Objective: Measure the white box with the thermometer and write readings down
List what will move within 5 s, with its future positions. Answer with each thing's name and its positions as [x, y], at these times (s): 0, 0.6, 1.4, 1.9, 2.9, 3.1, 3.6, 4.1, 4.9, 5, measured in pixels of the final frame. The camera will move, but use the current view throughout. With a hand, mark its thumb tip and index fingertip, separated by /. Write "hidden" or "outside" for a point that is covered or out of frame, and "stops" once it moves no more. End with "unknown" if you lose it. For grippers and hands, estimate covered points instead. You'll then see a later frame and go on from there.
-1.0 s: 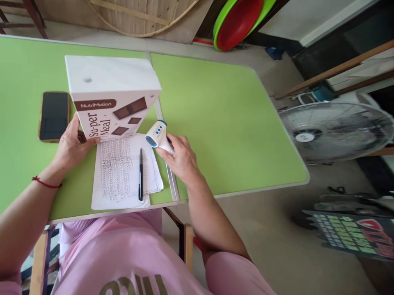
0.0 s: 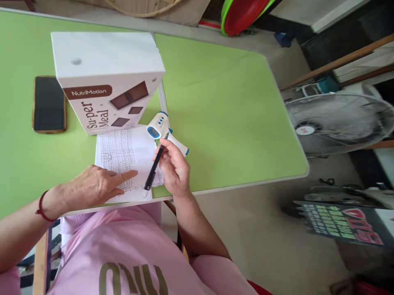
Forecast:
black pen: [156, 163] [179, 176] [168, 181] stops
right hand: [161, 159]/[157, 142] [148, 168]/[146, 167] [139, 170]/[141, 174] [140, 170]/[143, 173] stops

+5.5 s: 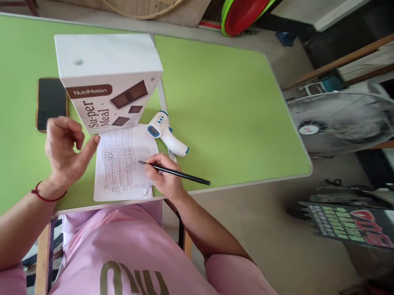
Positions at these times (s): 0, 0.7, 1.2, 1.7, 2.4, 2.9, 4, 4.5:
white NutriMotion Super Meal box: [109, 84] [110, 85] [103, 100] [120, 109] [119, 109] [118, 108] [108, 85] [106, 79]
white and blue infrared thermometer: [166, 135] [163, 130] [160, 167] [133, 164] [129, 166] [135, 163] [163, 130] [161, 132]
black pen: [175, 173] [155, 174] stops
left hand: [102, 137]/[86, 127] [101, 127]/[85, 107] [91, 127]/[87, 127] [102, 135]/[93, 129] [103, 140]/[97, 130] [103, 139]/[95, 132] [97, 129]/[88, 113] [82, 120]/[71, 117]
right hand: [147, 165]/[147, 165] [158, 143]/[164, 125] [148, 184]/[141, 171] [122, 179]/[122, 178] [118, 179]/[120, 176] [123, 178]/[123, 170] [161, 143]/[164, 128] [158, 144]/[162, 133]

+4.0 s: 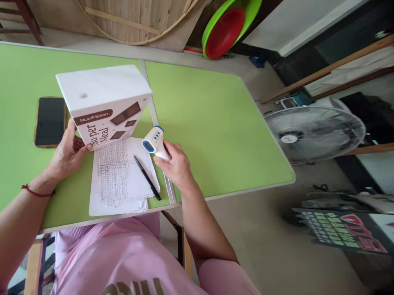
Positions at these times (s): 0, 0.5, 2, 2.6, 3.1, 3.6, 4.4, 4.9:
black pen: [147, 178] [147, 178] [165, 198] [163, 198] [163, 198] [163, 198] [167, 198] [168, 197]
left hand: [96, 146]/[87, 130] [81, 137]/[71, 135] [122, 197]/[128, 187] [122, 198]/[126, 189] [124, 199]/[129, 185] stops
right hand: [156, 157]/[158, 143] [153, 158]/[156, 147] [139, 184]/[137, 186] [138, 184]/[135, 186] [140, 183]/[136, 185] [140, 183]/[137, 185] [143, 183]/[140, 185] [143, 183]/[141, 185]

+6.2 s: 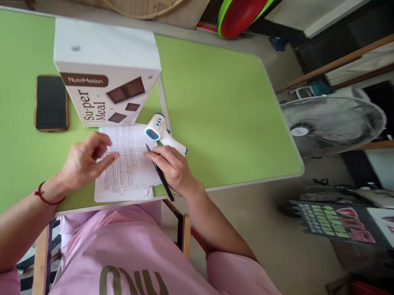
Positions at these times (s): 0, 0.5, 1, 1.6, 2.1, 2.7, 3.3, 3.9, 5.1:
white NutriMotion Super Meal box: [109, 77] [106, 80] [95, 78] [115, 114] [116, 114] [116, 114] [115, 109] [96, 85] [102, 87]
white and blue infrared thermometer: [164, 134] [159, 131] [182, 135] [134, 168] [133, 168] [130, 168] [146, 159] [176, 139] [165, 133]
black pen: [160, 173] [143, 171] [143, 171] [143, 171] [143, 171] [143, 171] [143, 171] [143, 171] [145, 168]
left hand: [115, 155]/[107, 149] [105, 123]/[87, 94] [96, 124]/[83, 104] [104, 136]/[91, 128] [105, 136]/[94, 128] [104, 135]/[93, 129] [102, 135]/[95, 129] [96, 128]/[83, 116] [94, 127]/[73, 113]
right hand: [153, 159]/[142, 156] [155, 146]/[155, 132] [162, 155]/[165, 146] [121, 184]/[125, 178] [118, 181]/[121, 178] [117, 181]/[117, 176] [140, 174]/[135, 167] [161, 152]/[166, 140] [145, 158]/[135, 152]

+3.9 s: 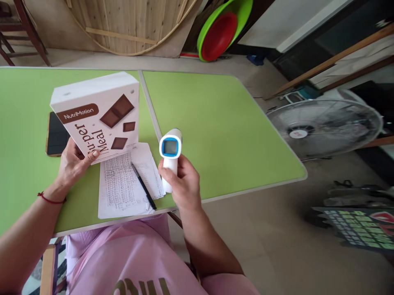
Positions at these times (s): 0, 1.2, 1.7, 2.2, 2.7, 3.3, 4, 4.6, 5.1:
white and blue infrared thermometer: [171, 156] [161, 151] stops
black pen: [143, 186] [146, 184] [180, 190] [169, 193] [165, 193] [168, 193] stops
left hand: [102, 151]/[90, 141] [100, 149]/[83, 140] [133, 205]/[135, 201] [119, 194]/[135, 190] [119, 195]/[132, 192] [118, 195]/[133, 191] stops
right hand: [159, 168]/[163, 157] [146, 174]/[137, 169] [168, 179]/[152, 173] [142, 185]/[145, 189] [141, 184]/[143, 189] [143, 184]/[145, 189] stops

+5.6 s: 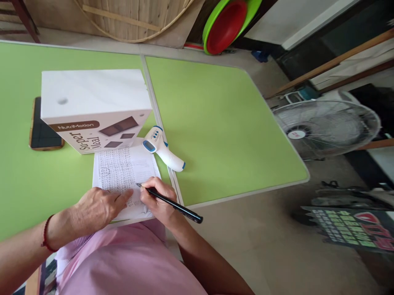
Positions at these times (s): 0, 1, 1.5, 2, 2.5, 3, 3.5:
black pen: [171, 202] [176, 200] [173, 201] [171, 202] [178, 204] [158, 201] [149, 183]
left hand: [112, 200]/[130, 192] [122, 198]/[131, 189] [119, 196]/[130, 191] [120, 196]/[130, 190] [126, 207]/[130, 189] [129, 203]/[126, 187] [101, 141]/[85, 124]
right hand: [142, 187]/[145, 194] [146, 188]/[150, 192] [145, 188]/[148, 194] [145, 187]/[148, 195] [155, 186]/[151, 181] [149, 190]/[139, 175] [153, 164]/[142, 157]

